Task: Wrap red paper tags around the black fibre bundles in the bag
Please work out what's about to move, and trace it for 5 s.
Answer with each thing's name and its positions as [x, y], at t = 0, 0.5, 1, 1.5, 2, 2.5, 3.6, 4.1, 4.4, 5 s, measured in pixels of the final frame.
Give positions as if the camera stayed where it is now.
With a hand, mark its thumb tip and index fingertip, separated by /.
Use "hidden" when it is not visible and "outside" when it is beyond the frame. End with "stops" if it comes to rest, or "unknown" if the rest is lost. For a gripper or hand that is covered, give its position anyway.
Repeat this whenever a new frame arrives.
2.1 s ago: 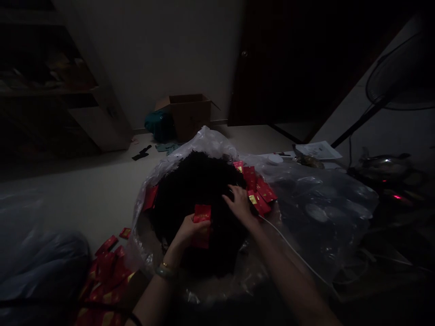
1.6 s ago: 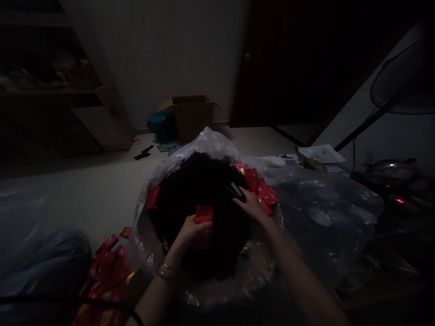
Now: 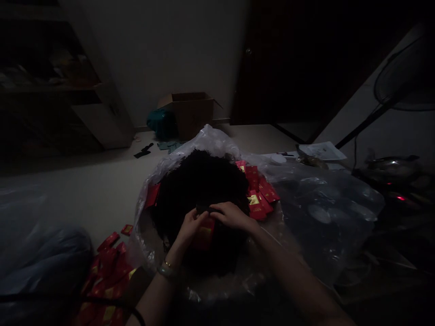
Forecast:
black corded heat sealer: [209, 210] [214, 209] [211, 212] [213, 209] [211, 210] [209, 210] hidden [225, 219] stops
red foil packet: hidden hidden hidden hidden hidden hidden [258, 211] [258, 211] [258, 209] [213, 211]
left hand: [210, 214]/[208, 212] [213, 220]/[210, 215] [207, 211]/[206, 214] [213, 221]/[211, 217] [213, 220]/[210, 218] [208, 216]/[207, 213] [194, 204]/[197, 215] [191, 203]/[197, 204] [201, 208]/[203, 206] [209, 214]/[204, 201]
right hand: [210, 215]/[205, 210] [214, 215]/[209, 209] [212, 217]/[207, 212] [212, 216]/[207, 206] [211, 215]/[206, 207] [210, 215]/[205, 208] [206, 207]/[205, 212] [217, 186]/[215, 178] [253, 211]/[257, 200] [224, 210]/[219, 210]

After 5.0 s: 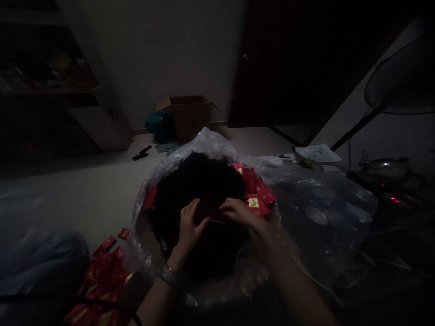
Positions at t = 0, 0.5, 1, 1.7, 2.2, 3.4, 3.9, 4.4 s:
red foil packet: [211, 214] [203, 214] [203, 211] [206, 216] [205, 216] [203, 215] [201, 216] [203, 220]
left hand: [207, 217]/[201, 203] [200, 213]/[201, 212] [195, 212]/[196, 210] [198, 214]/[198, 212] [200, 220]/[202, 209] [198, 222]/[198, 212] [198, 222]/[199, 211] [202, 224]/[201, 215]
right hand: [222, 212]/[217, 212] [212, 206]/[208, 195] [209, 210]/[208, 211] [202, 217]/[199, 220] [199, 223]/[195, 217] [208, 214]/[210, 211] [201, 217]/[199, 219] [199, 219]/[202, 224]

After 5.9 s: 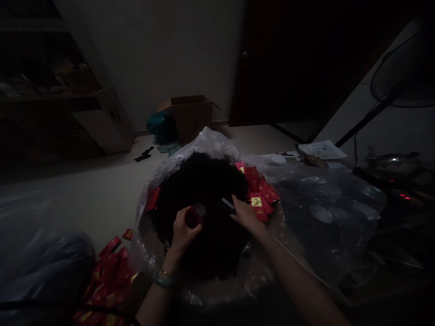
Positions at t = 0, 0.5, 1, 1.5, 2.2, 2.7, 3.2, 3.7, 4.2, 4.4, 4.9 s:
right hand: [232, 216]/[231, 196] [199, 231]/[197, 208] [205, 231]/[199, 214] [213, 203]/[211, 199] [201, 213]/[193, 204] [201, 213]/[191, 202] [207, 224]/[200, 202] [211, 235]/[203, 224] [211, 206]/[205, 204] [199, 210]/[191, 201] [194, 223]/[194, 219]

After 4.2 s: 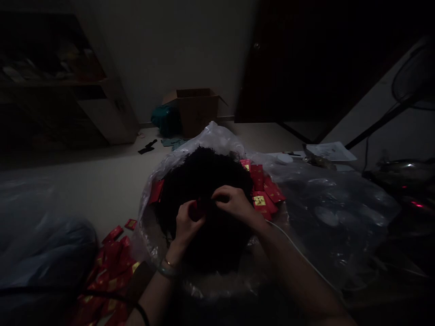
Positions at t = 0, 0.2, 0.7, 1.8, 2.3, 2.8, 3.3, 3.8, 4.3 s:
red foil packet: [196, 210] [195, 212] [194, 211] [202, 212] [201, 212] [203, 211] [205, 213] [201, 213] [202, 229]
left hand: [201, 213]/[196, 203] [201, 213]/[195, 202] [201, 215]/[196, 203] [212, 225]/[210, 211] [212, 222]/[208, 209] [212, 222]/[207, 209] [214, 225]/[209, 213] [211, 222]/[206, 208] [203, 210]/[204, 212]
right hand: [215, 202]/[209, 199] [203, 205]/[195, 195] [197, 218]/[197, 214] [205, 209]/[205, 211] [204, 212]/[203, 211] [208, 202]/[204, 192] [206, 201]/[206, 204] [206, 208]/[204, 205] [204, 209]/[204, 210]

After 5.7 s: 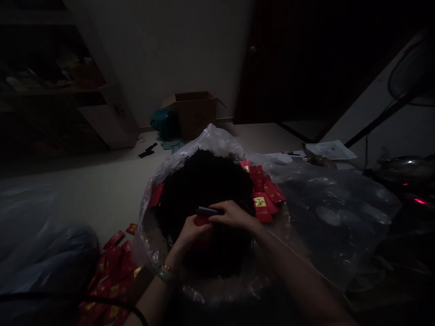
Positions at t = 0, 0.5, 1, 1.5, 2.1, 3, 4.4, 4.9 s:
black corded heat sealer: [213, 212] [211, 212] [211, 215] [211, 214] [211, 213] [210, 214] [234, 210] [234, 210]
red foil packet: [203, 228] [203, 233] [202, 240] [203, 228] [203, 229] [204, 235] hidden hidden
left hand: [214, 225]/[210, 222] [210, 218]/[209, 216] [203, 212]/[204, 213] [214, 226]/[210, 219] [214, 226]/[210, 220] [211, 220]/[208, 216] [199, 207]/[202, 207] [207, 214]/[206, 210]
right hand: [209, 220]/[204, 212] [210, 217]/[205, 210] [208, 220]/[204, 214] [210, 221]/[206, 212] [208, 218]/[205, 211] [208, 219]/[204, 213] [253, 213]/[249, 205] [263, 210]/[262, 210]

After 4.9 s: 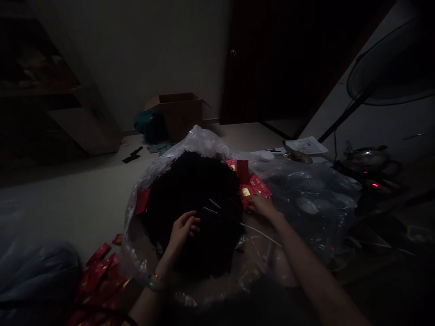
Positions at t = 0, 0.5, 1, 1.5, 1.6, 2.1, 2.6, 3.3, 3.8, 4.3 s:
red foil packet: [256, 204] [205, 212] [193, 218] [191, 219] [192, 218] [198, 212] [197, 214] [199, 214] [192, 213] [187, 213]
left hand: [195, 216]/[195, 212] [208, 224]/[201, 205] [195, 222]/[199, 208] [200, 223]/[201, 219] [199, 221]/[198, 218] [198, 218]/[192, 205] [197, 219]/[192, 206] [198, 220]/[196, 209] [193, 217]/[189, 207] [191, 215]/[184, 207]
right hand: [250, 206]/[250, 207] [216, 203]/[217, 205] [199, 212]/[200, 214] [192, 218]/[193, 221] [195, 214]/[196, 216] [199, 210]/[200, 213] [198, 210]/[199, 216] [196, 213]/[197, 222] [207, 199]/[202, 205] [214, 247]/[202, 210]

